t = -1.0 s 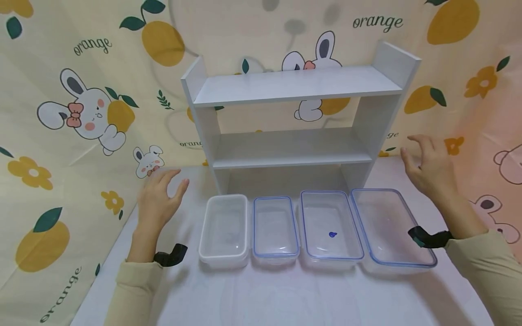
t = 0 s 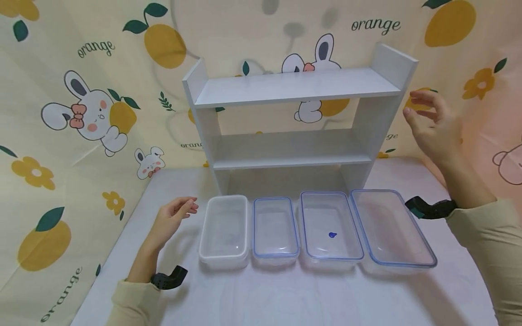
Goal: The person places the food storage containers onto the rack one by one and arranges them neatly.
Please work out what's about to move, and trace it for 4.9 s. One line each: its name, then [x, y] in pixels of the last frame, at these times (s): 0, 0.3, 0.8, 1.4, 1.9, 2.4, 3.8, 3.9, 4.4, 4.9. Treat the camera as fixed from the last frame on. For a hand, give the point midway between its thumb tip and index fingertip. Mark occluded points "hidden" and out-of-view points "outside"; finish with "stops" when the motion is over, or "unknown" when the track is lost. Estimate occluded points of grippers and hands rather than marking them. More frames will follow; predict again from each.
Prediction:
clear container with white lid: [225, 231] [225, 231] [225, 231] [225, 231] [224, 232] [224, 232] [224, 211] [226, 209] [234, 204] [246, 194]
left hand: [200, 201] [202, 206] [204, 214] [211, 221] [213, 224] [216, 227] [211, 206] [211, 205] [219, 198] [228, 187]
right hand: [411, 101] [412, 84] [413, 65] [403, 62] [401, 68] stops

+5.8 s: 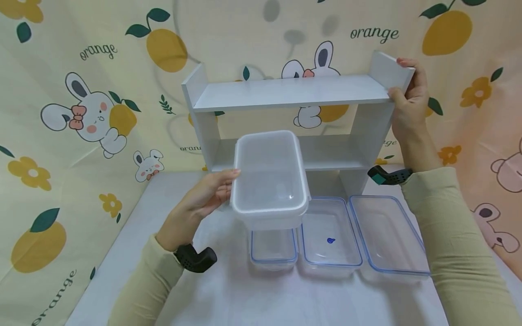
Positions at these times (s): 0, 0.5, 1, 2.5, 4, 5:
clear container with white lid: [270, 178] [284, 167] [299, 155] [320, 99] [313, 84] [327, 78]
left hand: [247, 175] [257, 162] [268, 148] [279, 89] [274, 70] [299, 75]

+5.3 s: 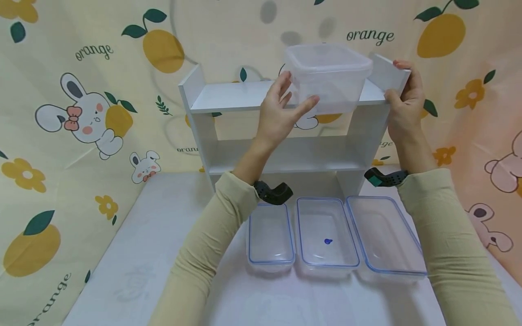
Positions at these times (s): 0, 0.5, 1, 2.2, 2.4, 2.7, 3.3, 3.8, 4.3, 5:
clear container with white lid: [328, 79] [336, 76] [343, 74] stops
left hand: [306, 84] [316, 84] [321, 82] [310, 138] [308, 152] [305, 171] [283, 201] [265, 212] [252, 215] [254, 226]

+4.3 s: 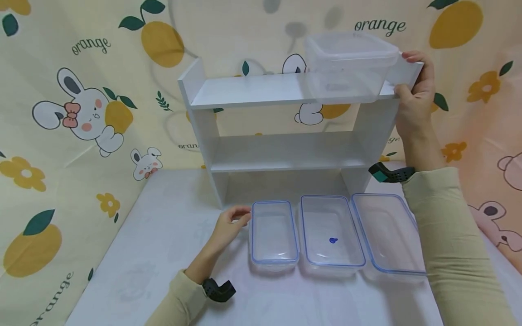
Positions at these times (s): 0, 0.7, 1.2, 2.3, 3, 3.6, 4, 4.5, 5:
small clear container with blue-rimmed lid: [274, 236] [274, 236] [273, 236] [267, 228] [266, 217] [266, 211] [268, 209] [267, 205] [267, 203]
left hand: [255, 213] [258, 224] [260, 234] [257, 226] [254, 217] [252, 210] [253, 206] [251, 202] [251, 199]

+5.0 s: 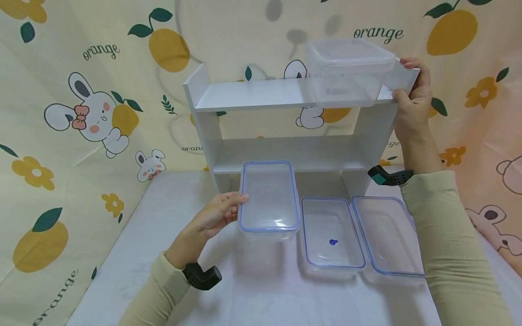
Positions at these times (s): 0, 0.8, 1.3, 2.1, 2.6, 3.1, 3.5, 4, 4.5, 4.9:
small clear container with blue-rimmed lid: [268, 202] [268, 193] [265, 184] [266, 173] [267, 167] [265, 156] [263, 141] [261, 128] [264, 119] [263, 113]
left hand: [252, 199] [249, 189] [246, 182] [245, 169] [245, 161] [240, 148] [239, 134] [235, 121] [234, 110] [232, 105]

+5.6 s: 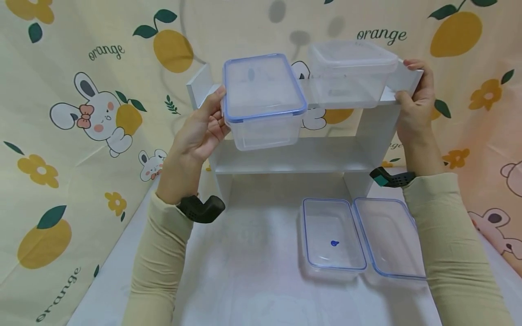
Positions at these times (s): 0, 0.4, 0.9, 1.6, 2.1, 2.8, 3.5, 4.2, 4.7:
small clear container with blue-rimmed lid: [264, 101] [266, 98] [269, 97] [268, 94] [266, 89] [264, 85] [266, 78] stops
left hand: [233, 92] [234, 87] [236, 84] [238, 80] [238, 77] [236, 75] [236, 71] [238, 76] [236, 99]

